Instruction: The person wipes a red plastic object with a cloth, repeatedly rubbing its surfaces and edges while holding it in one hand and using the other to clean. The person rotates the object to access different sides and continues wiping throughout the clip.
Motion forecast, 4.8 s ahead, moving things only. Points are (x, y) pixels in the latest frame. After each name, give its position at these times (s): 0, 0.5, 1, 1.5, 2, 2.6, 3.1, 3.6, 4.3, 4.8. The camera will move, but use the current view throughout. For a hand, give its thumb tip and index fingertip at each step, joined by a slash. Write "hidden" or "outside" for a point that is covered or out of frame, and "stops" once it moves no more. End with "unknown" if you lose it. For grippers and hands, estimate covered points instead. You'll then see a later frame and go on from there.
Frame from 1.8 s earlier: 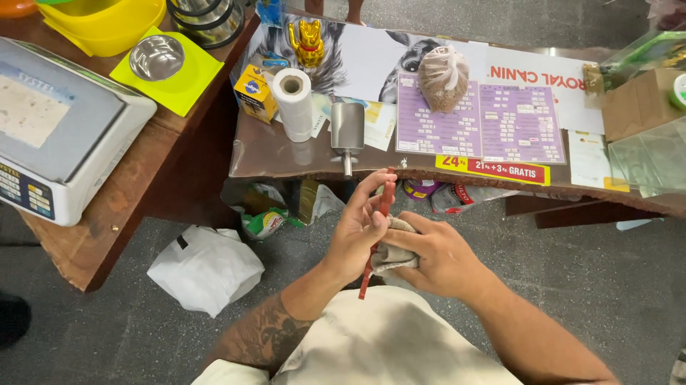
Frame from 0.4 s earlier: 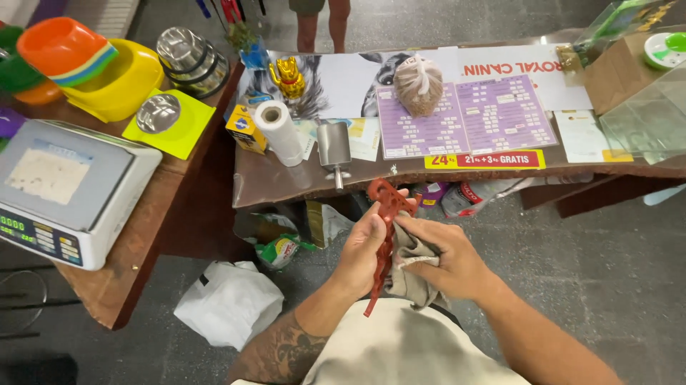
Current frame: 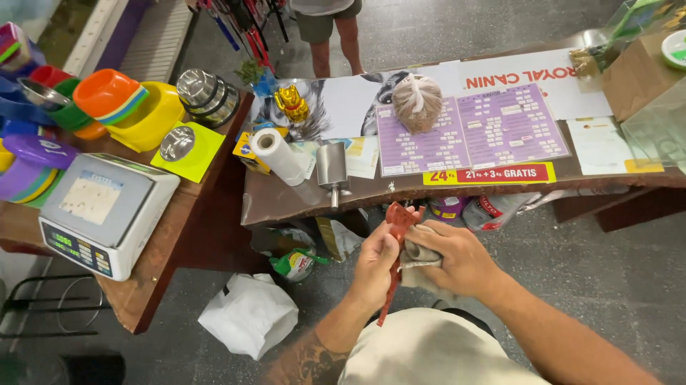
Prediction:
red ornate plastic bracket: (398, 237) (438, 247) (421, 251) (382, 224) (382, 215) (373, 205) (370, 212) (355, 199) (365, 205) (375, 221)
beige cleaning cloth: (421, 261) (471, 265) (448, 262) (411, 253) (423, 238) (400, 253) (405, 283) (390, 248) (398, 255) (416, 280)
left hand: (393, 234)/(415, 208) (439, 255)/(450, 225) (419, 247)/(439, 244) (357, 211)/(383, 191) (364, 205)/(383, 183) (352, 199)/(373, 177) (364, 233)/(380, 186) (336, 207)/(352, 171) (337, 204)/(367, 176) (368, 247)/(387, 200)
right hand: (411, 259)/(399, 230) (458, 251)/(450, 227) (448, 259)/(440, 227) (400, 268)/(394, 225) (418, 256)/(427, 212) (393, 272)/(384, 233) (391, 282)/(377, 256) (408, 256)/(372, 240) (393, 258)/(376, 229) (386, 267)/(379, 244)

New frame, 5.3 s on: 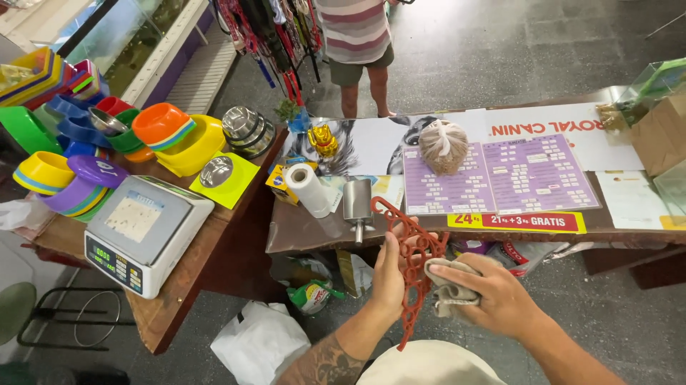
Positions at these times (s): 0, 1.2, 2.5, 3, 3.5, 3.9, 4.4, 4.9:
red ornate plastic bracket: (415, 255) (414, 249) (440, 246) (428, 245) (410, 250) (409, 261) (419, 254) (432, 235)
beige cleaning cloth: (452, 287) (446, 271) (466, 287) (453, 279) (433, 284) (433, 289) (445, 287) (461, 251)
left hand: (389, 236)/(412, 221) (405, 253)/(422, 240) unknown
right hand: (443, 309)/(432, 268) (440, 286)/(429, 250) (452, 253)/(444, 221) (437, 252)/(430, 225) (417, 256)/(412, 229) (417, 263)/(413, 234) (426, 263)/(419, 232) (445, 269)/(442, 237)

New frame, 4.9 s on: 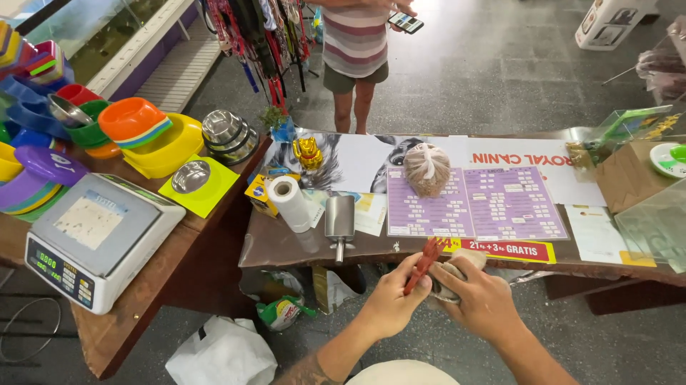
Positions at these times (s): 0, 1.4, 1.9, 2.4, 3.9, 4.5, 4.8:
red ornate plastic bracket: (423, 264) (429, 293) (449, 301) (412, 267) (414, 267) (411, 271) (395, 262)
beige cleaning cloth: (448, 280) (451, 340) (448, 351) (476, 330) (444, 299) (445, 308) (475, 303)
left hand: (430, 276)/(434, 254) (440, 303)/(432, 258) (444, 336)/(440, 265) (407, 294)/(423, 255) (406, 287)/(424, 288) (410, 283)/(410, 248) (409, 288)/(364, 235)
right hand: (430, 297)/(430, 264) (434, 299)/(419, 282) (443, 303)/(437, 284) (472, 285)/(464, 274) (438, 272)/(433, 257) (445, 284)/(446, 252) (479, 286)/(489, 254)

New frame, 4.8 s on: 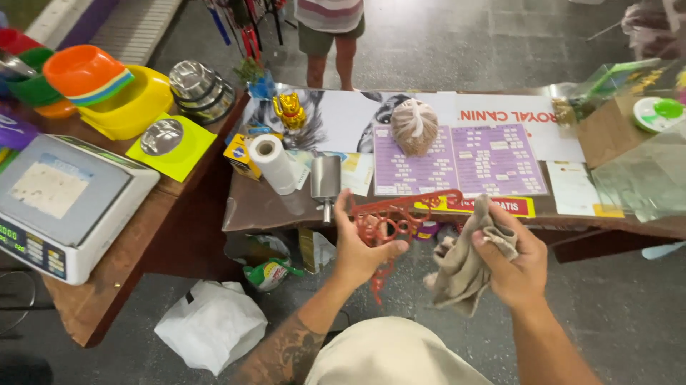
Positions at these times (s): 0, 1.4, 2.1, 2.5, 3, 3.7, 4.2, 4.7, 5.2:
red ornate plastic bracket: (389, 222) (414, 237) (426, 234) (421, 232) (423, 238) (421, 238) (420, 234) (420, 233) (411, 233)
beige cleaning cloth: (469, 260) (443, 272) (446, 271) (443, 275) (453, 274) (432, 272) (432, 264) (429, 275) (446, 255)
left hand: (404, 247)/(356, 196) (410, 255)/(413, 238) (422, 253)/(418, 239) (423, 250)/(412, 248) (423, 257)/(415, 253) (415, 259)/(413, 258) (416, 258)/(417, 245) (413, 259)/(415, 249) (412, 250)/(408, 239)
right hand: (474, 243)/(484, 212) (434, 257)/(428, 231) (440, 272)/(434, 240) (440, 267)/(429, 239) (447, 270)/(445, 245) (422, 279)/(416, 247) (420, 279)/(415, 245) (438, 274)/(416, 246) (453, 250)/(439, 219)

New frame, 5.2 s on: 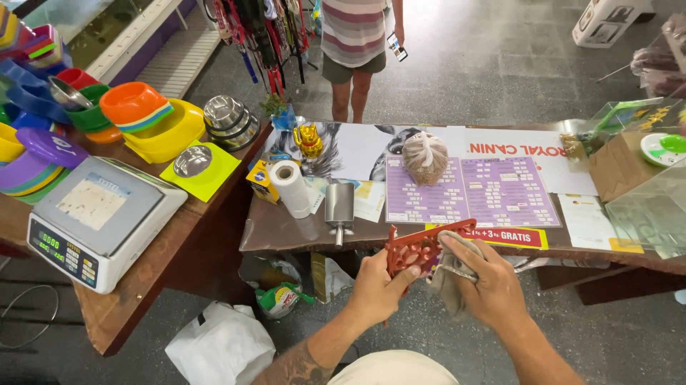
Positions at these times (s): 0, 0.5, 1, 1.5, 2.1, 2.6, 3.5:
red ornate plastic bracket: (418, 249) (413, 245) (415, 249) (416, 246) (432, 257) (418, 257) (389, 260)
beige cleaning cloth: (452, 273) (461, 280) (455, 264) (460, 276) (461, 315) (465, 307) (469, 310)
left hand: (419, 265)/(415, 256) (418, 261)/(418, 245) (419, 265)/(420, 254) (411, 264)/(412, 255) (416, 269)/(420, 250) (409, 264)/(404, 250) (372, 262)/(373, 244)
right hand: (460, 268)/(445, 237) (468, 265)/(469, 235) (457, 268)/(450, 236) (458, 270)/(461, 246) (458, 267)/(440, 248) (462, 281)/(453, 268) (471, 300)/(450, 276)

